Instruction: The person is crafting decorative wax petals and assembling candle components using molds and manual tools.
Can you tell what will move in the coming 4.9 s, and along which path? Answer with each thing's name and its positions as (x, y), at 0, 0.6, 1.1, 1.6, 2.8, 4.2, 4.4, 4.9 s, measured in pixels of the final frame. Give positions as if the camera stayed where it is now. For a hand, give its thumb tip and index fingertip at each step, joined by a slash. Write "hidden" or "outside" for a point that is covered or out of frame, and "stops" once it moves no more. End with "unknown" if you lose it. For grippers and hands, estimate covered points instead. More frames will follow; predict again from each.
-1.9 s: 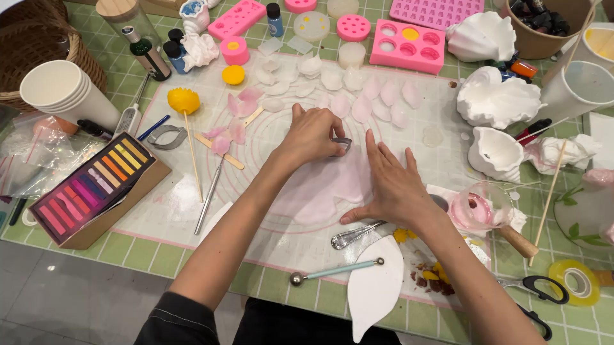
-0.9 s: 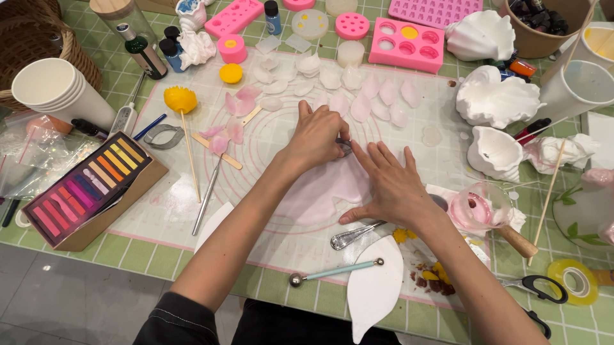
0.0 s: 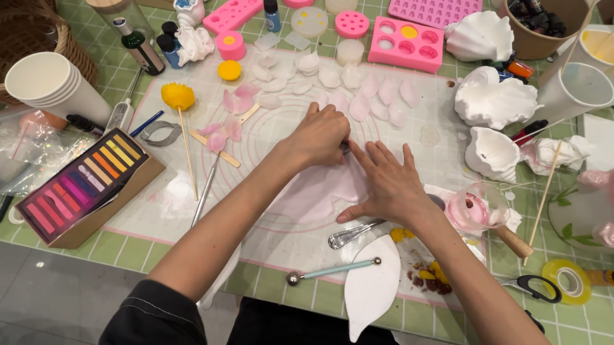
small metal petal cutter: (344, 146) (344, 145) (343, 146) (342, 136) (328, 119) (340, 160) stops
left hand: (338, 160)/(338, 148) (336, 154)/(341, 144) (337, 158)/(341, 145) (339, 149)/(342, 133) (328, 127)/(325, 109) (339, 175)/(341, 158) (338, 176)/(340, 159) (335, 175)/(339, 163)
right hand: (342, 229)/(352, 140) (347, 228)/(363, 145) (348, 230)/(364, 145) (348, 231)/(364, 146) (369, 174)/(366, 157) (360, 184)/(362, 150) (354, 180)/(354, 153) (351, 177)/(348, 161)

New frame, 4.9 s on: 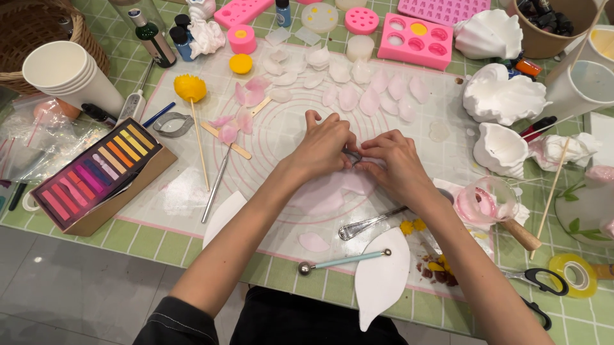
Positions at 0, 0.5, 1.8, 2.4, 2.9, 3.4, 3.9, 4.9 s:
small metal petal cutter: (353, 156) (346, 155) (349, 154) (311, 145) (316, 162) stops
left hand: (345, 168)/(349, 157) (341, 169)/(344, 156) (342, 170)/(349, 153) (313, 160)/(315, 143) (317, 178)/(318, 161) (322, 177)/(322, 161) (320, 175)/(320, 161) (318, 175)/(319, 161)
right hand: (361, 170)/(359, 155) (354, 205)/(377, 134) (368, 225)/(392, 137) (372, 218)/(394, 135) (370, 218)/(397, 134) (371, 219)/(396, 134) (370, 219)/(396, 132) (377, 212)/(414, 140)

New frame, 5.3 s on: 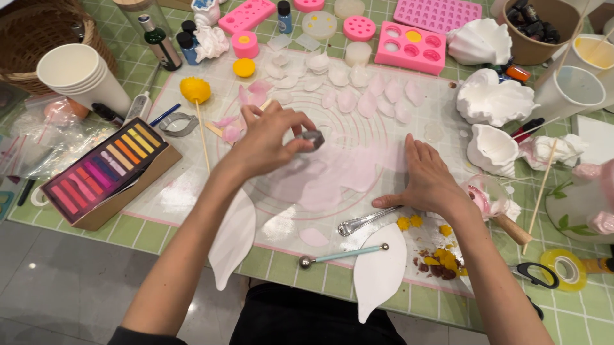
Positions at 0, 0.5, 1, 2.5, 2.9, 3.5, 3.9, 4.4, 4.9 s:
small metal petal cutter: (311, 140) (292, 172) (295, 176) (294, 171) (308, 158) (382, 143) (390, 147) (386, 148) (385, 150)
left hand: (311, 151)/(312, 137) (291, 188)/(292, 172) (293, 190)/(296, 175) (292, 183)/(294, 168) (311, 172)/(307, 154) (380, 154)/(378, 139) (385, 159)/(386, 145) stops

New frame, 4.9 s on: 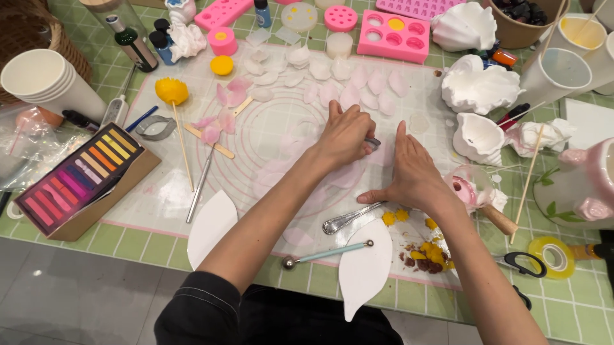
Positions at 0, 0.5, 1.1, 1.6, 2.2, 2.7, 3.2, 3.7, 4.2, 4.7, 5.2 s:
small metal petal cutter: (371, 143) (373, 144) (372, 142) (375, 118) (348, 166) (350, 167) (351, 167) (350, 166) (325, 154) (308, 180) (311, 181)
left hand: (368, 151)/(368, 138) (363, 152)/(361, 143) (365, 152)/(366, 139) (375, 130)/(370, 117) (351, 178)/(343, 167) (347, 179)/(344, 166) (344, 178)/(342, 168) (347, 177)/(345, 164) (330, 167)/(323, 149) (315, 193)/(305, 178) (316, 193)/(307, 179)

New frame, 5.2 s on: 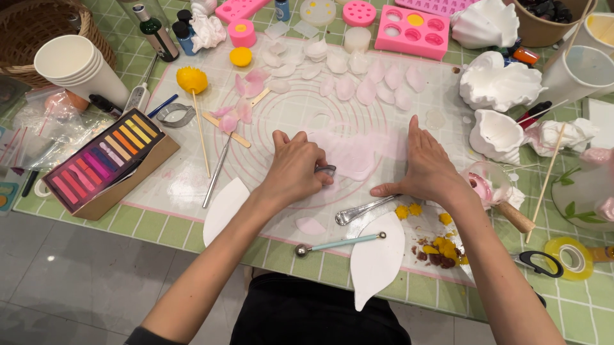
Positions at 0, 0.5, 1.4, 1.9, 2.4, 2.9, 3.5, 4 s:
small metal petal cutter: (326, 172) (328, 172) (288, 106) (274, 102) (276, 107) (278, 111) stops
thin pale pink wax sheet: (343, 160) (343, 160) (343, 160) (343, 160) (343, 160) (343, 160) (321, 168) (323, 170)
left hand: (330, 184)/(321, 171) (326, 183)/(320, 175) (292, 117)/(288, 106) (277, 110)/(271, 96) (298, 104)/(293, 93) (319, 112)/(320, 111) (347, 102)/(345, 102) (360, 150)/(354, 107)
right hand: (374, 201)/(419, 120) (373, 201)/(419, 121) (377, 199)/(419, 124) (379, 200)/(419, 132) (392, 167)/(420, 132) (405, 138)/(415, 116) (368, 130)/(365, 121) (368, 136)/(366, 133)

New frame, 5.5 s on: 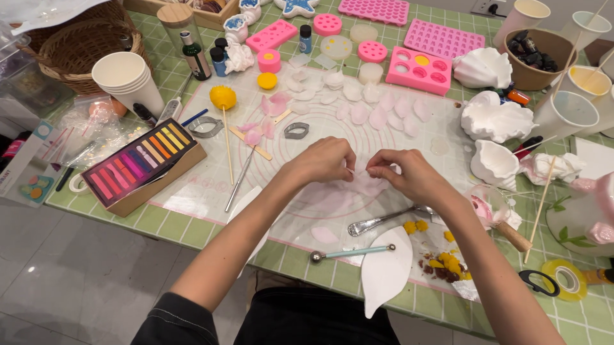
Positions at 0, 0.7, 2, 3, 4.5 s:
thin pale pink wax sheet: (345, 189) (317, 177) (485, 145) (492, 147) (382, 155)
left hand: (347, 181)/(346, 172) (322, 159)/(319, 153) (481, 118)/(480, 104) (412, 126)/(408, 138) (376, 131)/(388, 131)
right hand: (373, 172)/(370, 169) (335, 181)/(339, 176) (513, 131)/(485, 123) (520, 130)/(496, 122) (396, 131)/(385, 119)

